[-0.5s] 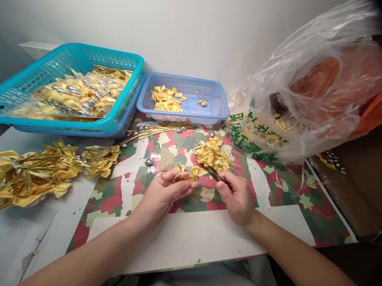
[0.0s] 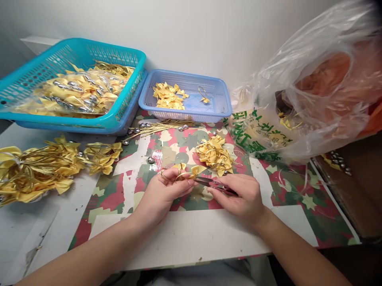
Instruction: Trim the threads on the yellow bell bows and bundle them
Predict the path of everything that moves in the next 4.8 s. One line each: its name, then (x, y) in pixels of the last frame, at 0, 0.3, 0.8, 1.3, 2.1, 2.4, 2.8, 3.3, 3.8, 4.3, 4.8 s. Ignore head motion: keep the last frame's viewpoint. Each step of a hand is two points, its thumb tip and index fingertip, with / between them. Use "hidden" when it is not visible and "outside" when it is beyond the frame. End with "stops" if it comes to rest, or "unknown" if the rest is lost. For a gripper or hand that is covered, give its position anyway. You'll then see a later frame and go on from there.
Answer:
thread snips: (213, 184) (212, 183) (211, 184) (210, 184) (230, 176) (231, 170) (229, 174) (234, 159) (282, 160) (248, 174) (247, 177)
bunch of yellow bows with gold loops: (178, 172) (178, 172) (178, 172) (178, 172) (187, 180) (187, 175) (194, 184) (192, 180) (187, 177) (191, 184) (185, 181)
yellow bell bow: hidden hidden hidden hidden hidden hidden hidden (221, 165) (235, 172) (217, 194) (205, 184)
left hand: (196, 183)/(188, 178) (197, 180)/(189, 178) (197, 180)/(188, 179) (196, 182)/(188, 181) (208, 192)/(200, 191) (195, 174)/(190, 183) (200, 197)/(197, 203) (199, 191)/(200, 160) (196, 190)/(199, 188) (213, 195)/(211, 173) (209, 187)/(203, 178)
right hand: (210, 187)/(215, 189) (210, 187)/(212, 183) (210, 187)/(212, 186) (210, 187)/(215, 192) (208, 188)/(217, 187) (211, 183)/(222, 185) (211, 182)/(215, 181) (227, 165)/(234, 172) (250, 158)/(267, 172) (220, 176)/(234, 185) (232, 180)/(248, 190)

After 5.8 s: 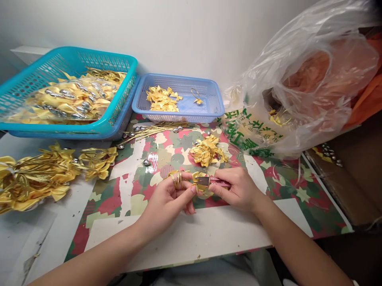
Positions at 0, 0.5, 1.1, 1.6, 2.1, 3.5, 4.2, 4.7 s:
yellow bell bow: (201, 183) (201, 183) (194, 177) (195, 178) (193, 178) (195, 184) stops
left hand: (202, 187)/(195, 180) (202, 187)/(195, 180) (195, 181)/(190, 178) (196, 183)/(192, 186) (198, 188)/(193, 181) (197, 184)/(196, 182) (200, 187)/(197, 175) (198, 184)/(195, 175)
right hand: (209, 185)/(228, 190) (210, 184)/(229, 190) (211, 192)/(232, 192) (208, 190)/(229, 190) (210, 187)/(228, 192) (212, 193)/(233, 194) (212, 188)/(231, 190) (211, 187)/(231, 190)

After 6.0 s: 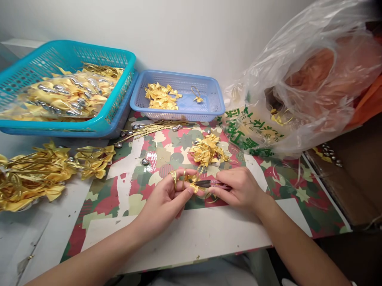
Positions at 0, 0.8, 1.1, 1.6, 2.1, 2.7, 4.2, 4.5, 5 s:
thread snips: (212, 184) (227, 169) (219, 180) (222, 178) (210, 176) (205, 178) (216, 184) (211, 182) (208, 180)
bunch of yellow bows with gold loops: (176, 178) (173, 174) (167, 170) (181, 176) (174, 174) (174, 174) (172, 172) (172, 174) (170, 175)
yellow bell bow: (195, 183) (190, 180) (186, 184) hidden hidden hidden hidden hidden hidden
yellow bell bow: hidden (214, 194) (214, 192) (204, 195) (191, 179) (189, 177) (194, 179) stops
left hand: (197, 184)/(195, 174) (195, 182)/(185, 198) (186, 173)/(183, 187) (201, 187)/(199, 168) (194, 177)/(190, 183) (194, 175)/(187, 184) (193, 181)/(185, 180) (195, 182)/(184, 180) (193, 182)/(182, 177)
right hand: (209, 187)/(229, 192) (211, 183)/(224, 180) (223, 188)/(237, 185) (213, 189)/(230, 188) (209, 183)/(225, 187) (202, 183)/(219, 189) (214, 187)/(233, 188) (207, 185)/(227, 189) (205, 184)/(225, 190)

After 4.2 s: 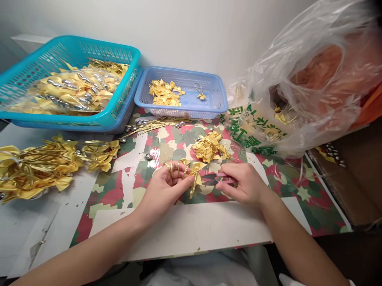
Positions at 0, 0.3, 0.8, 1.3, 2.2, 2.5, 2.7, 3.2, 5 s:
thread snips: (217, 180) (212, 178) (209, 176) (207, 176) (233, 161) (224, 172) (224, 170) (222, 165) (290, 148)
bunch of yellow bows with gold loops: (174, 167) (174, 168) (172, 169) (172, 169) (188, 173) (188, 171) (187, 172) (188, 174) hidden
yellow bell bow: (196, 174) (196, 174) (195, 174) (194, 173) (209, 175) (206, 179) (206, 178) (205, 173) hidden
left hand: (195, 176)/(186, 175) (197, 178)/(186, 175) (195, 177)/(183, 172) (195, 176)/(182, 173) (200, 186)/(194, 181) (204, 186)/(197, 185) (205, 188)/(194, 188) (206, 194)/(210, 192) (164, 206)/(170, 183)
right hand: (215, 183)/(234, 184) (208, 181)/(227, 185) (206, 179)/(225, 186) (206, 179)/(221, 187) (209, 180)/(232, 176) (200, 194)/(226, 182) (203, 190)/(228, 181) (204, 178)/(221, 178) (251, 149)/(270, 163)

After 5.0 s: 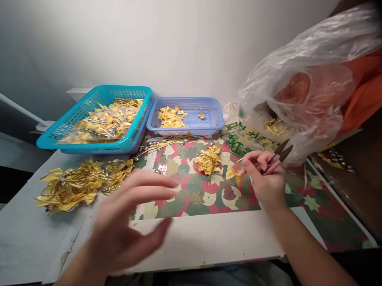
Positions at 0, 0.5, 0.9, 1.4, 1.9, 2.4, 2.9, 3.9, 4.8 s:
thread snips: (277, 158) (234, 183) (228, 185) (213, 189) (214, 187) (215, 189) (212, 190) (219, 178) (218, 180)
yellow bell bow: (234, 173) (216, 208) (217, 208) (200, 189) (201, 188) (198, 187) (201, 191) (201, 189) (204, 199)
left hand: (170, 211)/(174, 191) (216, 200)/(215, 199) (218, 206)/(213, 198) (204, 191)/(196, 190) (201, 191)/(193, 192) (199, 190)/(195, 188) (200, 195)/(199, 188) (198, 194)/(199, 184) (200, 196)/(206, 206)
right hand: (244, 160)/(263, 172) (213, 194)/(233, 195) (207, 194)/(225, 197) (211, 194)/(228, 196) (212, 189)/(228, 195) (213, 191)/(231, 195) (211, 194)/(229, 196) (220, 179)/(237, 189) (201, 199)/(204, 193)

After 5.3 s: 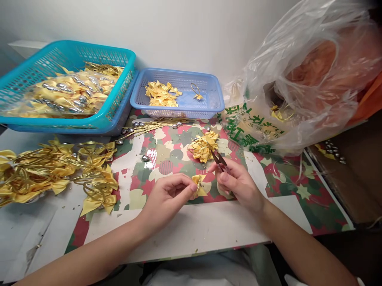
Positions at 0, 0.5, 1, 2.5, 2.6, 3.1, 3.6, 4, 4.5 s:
thread snips: (220, 163) (207, 204) (213, 178) (210, 182) (210, 182) (210, 181) (227, 159) (226, 153) (236, 150)
yellow bell bow: (199, 185) (197, 182) (197, 185) (195, 183) (195, 183) (194, 182) (166, 149) stops
left hand: (199, 185)/(197, 197) (196, 179)/(197, 200) (199, 191)/(194, 197) (197, 189)/(179, 195) (197, 187)/(180, 195) (196, 187)/(182, 192) (165, 157)/(165, 150) (188, 181)/(194, 173) (190, 186)/(201, 169)
right hand: (218, 172)/(209, 171) (197, 201)/(188, 204) (221, 184)/(202, 174) (210, 182)/(216, 190) (209, 182)/(216, 190) (208, 180)/(215, 190) (216, 163)/(227, 168) (210, 158)/(219, 160) (213, 157)/(229, 162)

